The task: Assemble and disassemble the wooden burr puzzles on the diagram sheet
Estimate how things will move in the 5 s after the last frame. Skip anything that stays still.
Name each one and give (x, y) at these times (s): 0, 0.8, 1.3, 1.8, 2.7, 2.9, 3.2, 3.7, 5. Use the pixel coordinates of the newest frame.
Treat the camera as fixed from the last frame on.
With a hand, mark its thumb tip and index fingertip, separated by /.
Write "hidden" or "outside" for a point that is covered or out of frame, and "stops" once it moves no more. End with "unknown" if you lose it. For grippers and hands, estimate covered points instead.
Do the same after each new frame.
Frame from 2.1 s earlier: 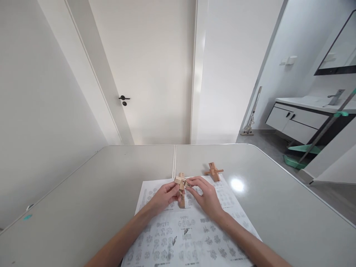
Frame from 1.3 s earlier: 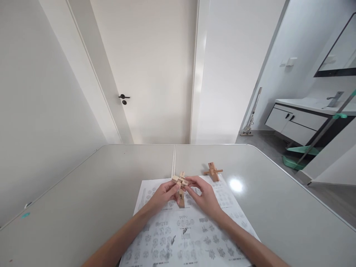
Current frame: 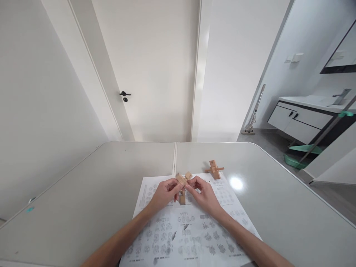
light wooden burr puzzle: (182, 180) (182, 180) (177, 175) (177, 180) (175, 181) (176, 180) (176, 180) (178, 183) (179, 183)
light wooden notched bar: (182, 198) (182, 198) (182, 198) (182, 193) (183, 193) (183, 191) (184, 188) (190, 185) (187, 183)
left hand: (183, 184)/(183, 191) (184, 183)/(184, 188) (177, 177)/(176, 185) (175, 175)/(178, 184) (173, 175)/(178, 180) (173, 175)/(179, 175) (173, 175)/(179, 175) (176, 177)/(181, 175) (187, 194)/(184, 177)
right hand: (187, 184)/(189, 189) (185, 187)/(189, 191) (186, 186)/(186, 187) (181, 197)/(182, 189) (186, 187)/(186, 189) (187, 185)/(186, 186) (188, 182)/(188, 184) (187, 183)/(188, 180) (186, 186)/(184, 182)

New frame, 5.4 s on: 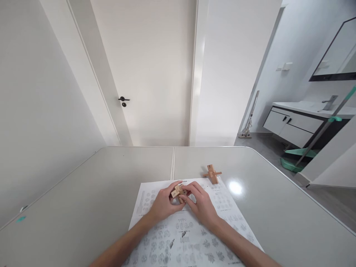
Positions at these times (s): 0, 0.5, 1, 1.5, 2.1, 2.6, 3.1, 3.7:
light wooden burr puzzle: (177, 191) (177, 192) (177, 192) (178, 192) (178, 193) (177, 193) (178, 197) (184, 183)
left hand: (184, 202)/(184, 183) (182, 202)/(183, 184) (181, 203)/(182, 185) (182, 203)/(183, 185) (183, 202)/(183, 184) (184, 205)/(183, 179) (181, 207)/(185, 183) (181, 191)/(179, 178)
right hand: (184, 195)/(181, 191) (184, 195)/(181, 191) (184, 196)/(180, 193) (183, 197)/(180, 193) (186, 190)/(182, 184) (186, 188)/(182, 189) (185, 188)/(187, 199) (191, 181)/(195, 186)

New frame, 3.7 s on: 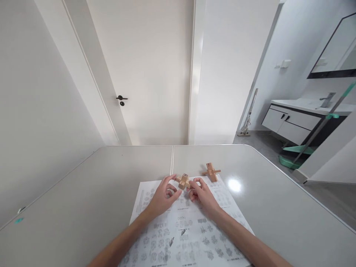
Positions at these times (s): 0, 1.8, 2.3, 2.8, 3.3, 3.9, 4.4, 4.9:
light wooden burr puzzle: (183, 182) (197, 172) stops
left hand: (180, 190)/(178, 176) (180, 191)/(181, 186) (180, 192)/(181, 188) (176, 184)/(178, 183) (160, 172)/(172, 175) (162, 173)/(173, 177) stops

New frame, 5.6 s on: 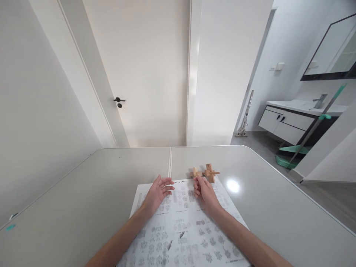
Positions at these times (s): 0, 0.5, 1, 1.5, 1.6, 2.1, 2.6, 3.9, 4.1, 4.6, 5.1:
brown slotted wooden puzzle slat: (210, 173) (210, 171) (212, 167) (177, 188) (176, 190) (179, 194) (179, 194) (182, 184) (182, 184) (180, 187) (177, 190)
brown notched wooden puzzle slat: hidden hidden hidden hidden hidden hidden hidden (161, 180) (160, 181) (152, 183) (148, 187)
brown notched wooden puzzle slat: hidden hidden hidden hidden hidden hidden hidden (176, 181) (176, 181) (174, 184) (172, 190)
left hand: (162, 175)/(172, 180) (162, 175)/(171, 181) (164, 176)/(172, 181) (175, 200)/(182, 182) (178, 202)/(182, 184) (183, 207)/(181, 184) (183, 211)/(181, 185) (164, 177)/(165, 177) (162, 178)/(161, 175) (157, 180)/(157, 181) (172, 183)/(175, 189)
right hand: (198, 174)/(195, 182) (208, 169)/(206, 176) (209, 169)/(206, 178) (179, 199)/(183, 208) (179, 201)/(182, 209) (185, 187)/(183, 191) (185, 187)/(186, 191) (189, 181)/(191, 186) (189, 182)/(190, 187) (187, 184)/(189, 189) (185, 186)/(185, 187)

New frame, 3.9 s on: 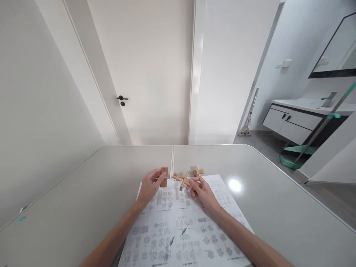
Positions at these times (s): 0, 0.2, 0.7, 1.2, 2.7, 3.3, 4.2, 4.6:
brown slotted wooden puzzle slat: (184, 181) (184, 181) (182, 183) (179, 186) (183, 193) (186, 192) (188, 188) (191, 184)
brown notched wooden puzzle slat: (164, 177) (162, 178) (155, 180) (150, 183) stops
brown notched wooden puzzle slat: (178, 178) (178, 178) (176, 181) (174, 187) (177, 189) (178, 189) (178, 185) (174, 177)
left hand: (167, 174)/(167, 174) (164, 175)/(163, 172) (159, 177)/(160, 177) (174, 179)/(177, 185) (176, 183)/(179, 188) (174, 181)/(179, 186) (174, 179)/(176, 185) (168, 174)/(168, 180)
right hand: (191, 178)/(193, 184) (191, 179)/(192, 184) (189, 181)/(190, 186) (187, 183)/(187, 185) (189, 192)/(181, 184) (189, 188)/(184, 185) (189, 183)/(183, 183) (192, 180)/(189, 183)

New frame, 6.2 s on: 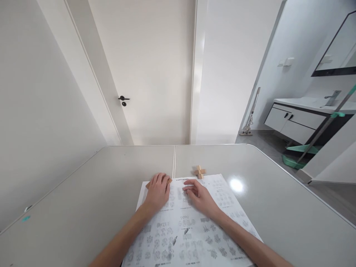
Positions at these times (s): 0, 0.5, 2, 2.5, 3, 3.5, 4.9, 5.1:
light wooden burr puzzle: (200, 171) (200, 171) (182, 186) (181, 186) (183, 191) (182, 189) (180, 190) (180, 190)
brown slotted wooden puzzle slat: (168, 181) hidden (158, 184) stops
left hand: (168, 184)/(171, 179) (168, 183)/(171, 176) (183, 197)/(181, 178) (184, 197)/(181, 178) (184, 202)/(184, 179) (184, 200)/(181, 176) (185, 200)/(180, 178) (182, 199)/(180, 180)
right hand: (187, 190)/(185, 185) (194, 182)/(198, 167) (186, 195)/(182, 201) (186, 193)/(182, 199) (187, 199)/(186, 207) (186, 196)/(183, 197) (185, 194)/(184, 194) (185, 197)/(187, 199)

